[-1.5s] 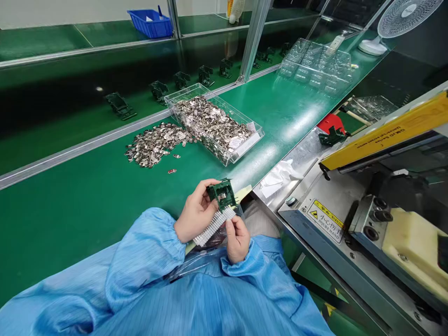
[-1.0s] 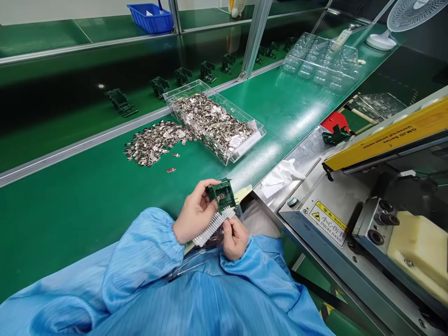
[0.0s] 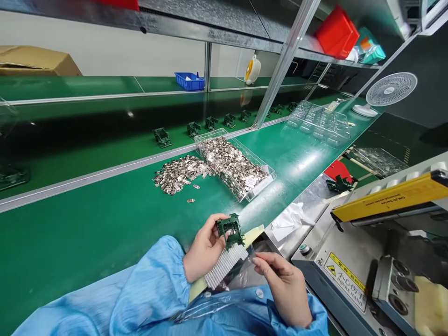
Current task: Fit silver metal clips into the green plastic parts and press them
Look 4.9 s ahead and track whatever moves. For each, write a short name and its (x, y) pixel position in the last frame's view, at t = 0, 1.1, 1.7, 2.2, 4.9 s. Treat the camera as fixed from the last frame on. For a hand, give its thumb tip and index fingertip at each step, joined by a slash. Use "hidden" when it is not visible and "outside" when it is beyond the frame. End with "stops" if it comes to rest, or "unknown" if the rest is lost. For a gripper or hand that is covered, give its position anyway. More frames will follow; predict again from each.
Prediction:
green plastic part: (230, 230) (230, 229) (232, 233) (235, 238) hidden
green plastic part: hidden hidden hidden outside (128, 141)
left hand: (232, 232)/(229, 221) (227, 234)/(227, 219) (228, 237)/(229, 222) (227, 243)/(231, 227) (137, 147)/(122, 135)
right hand: (255, 260)/(253, 258) (253, 241)/(252, 242) (236, 236)/(234, 237) (233, 237)/(241, 239) (251, 232)/(249, 224)

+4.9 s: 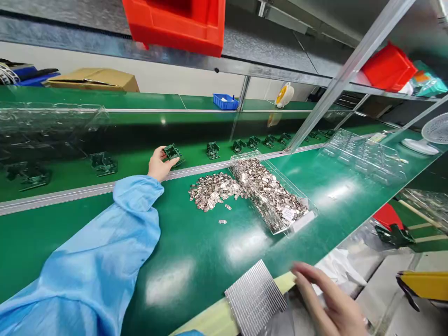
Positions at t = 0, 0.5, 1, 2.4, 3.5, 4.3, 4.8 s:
green plastic part: (171, 153) (192, 152) stops
green plastic part: (103, 164) (103, 164) (110, 164) (234, 288) (255, 321) (287, 272) (285, 273)
silver metal clip: hidden hidden (236, 212) (241, 298) (261, 330) hidden hidden
left hand: (178, 159)/(168, 148) (154, 164)/(142, 150) (123, 163)/(106, 155) (235, 303)/(236, 270) (251, 324)/(252, 300) (287, 277)/(282, 257) (286, 277)/(280, 257)
right hand: (299, 283)/(294, 270) (230, 205)/(232, 209) (239, 213)/(239, 217) (242, 295)/(240, 300) (263, 322)/(266, 329) (278, 306)/(267, 316) (261, 334)/outside

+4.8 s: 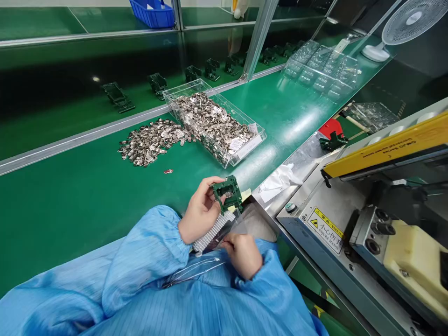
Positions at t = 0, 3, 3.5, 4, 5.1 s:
green plastic part: hidden (282, 237) (282, 231) (77, 97) (100, 101)
green plastic part: (227, 194) outside hidden hidden hidden
green plastic part: outside outside outside outside (69, 174)
left hand: (228, 197)/(224, 183) (289, 254)/(307, 229) (276, 255)/(300, 226) (85, 102)/(56, 88) unknown

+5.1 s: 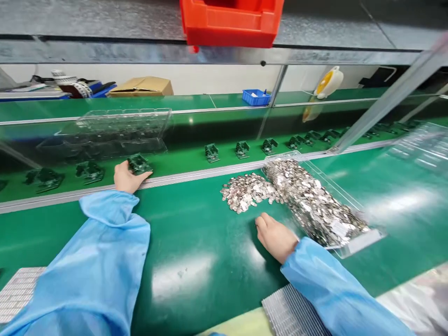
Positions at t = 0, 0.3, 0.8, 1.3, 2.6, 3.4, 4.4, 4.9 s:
green plastic part: (195, 202) (216, 214) (329, 325) (322, 329) outside (351, 309) outside outside
silver metal clip: hidden (278, 242) outside (317, 330) hidden hidden hidden hidden
right hand: (262, 226)/(257, 230) (283, 242)/(279, 246) outside (321, 327)/outside outside outside outside outside

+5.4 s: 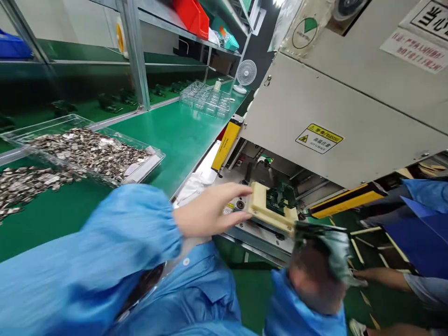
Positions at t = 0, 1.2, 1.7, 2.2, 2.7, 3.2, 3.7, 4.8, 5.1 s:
green plastic part: (281, 198) (196, 223) (120, 214) outside outside stops
green plastic part: hidden hidden hidden hidden hidden hidden outside (104, 268) (113, 270)
silver metal clip: hidden hidden hidden hidden hidden hidden (81, 238) (109, 272) (116, 270)
left hand: (248, 219)/(256, 194) (190, 230)/(203, 208) (65, 249)/(95, 198) outside unknown

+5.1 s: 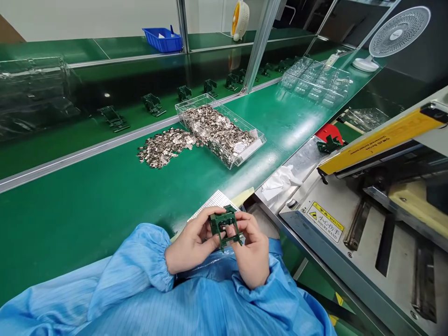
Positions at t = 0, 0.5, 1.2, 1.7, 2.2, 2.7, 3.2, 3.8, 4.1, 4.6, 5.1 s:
green plastic part: (227, 228) (222, 229) (224, 240) (233, 194) (236, 195) (236, 194) (243, 201) (243, 198) (240, 195) (232, 188) (232, 189)
left hand: (224, 234)/(225, 213) (222, 231)/(224, 216) (224, 243)/(228, 225) (233, 197)/(230, 183) (231, 200)/(232, 184) (230, 201)/(232, 183) (232, 205)/(238, 189) (233, 203)/(237, 188) (232, 202)/(234, 188) (232, 195)/(226, 181) (233, 197)/(226, 182)
right hand: (227, 227)/(228, 232) (226, 228)/(234, 230) (228, 242)/(238, 245) (239, 208)/(230, 220) (238, 209)/(231, 223) (241, 207)/(230, 221) (240, 207)/(234, 221) (248, 208)/(237, 223) (232, 219)/(223, 233) (227, 221)/(220, 236) (226, 223)/(220, 232)

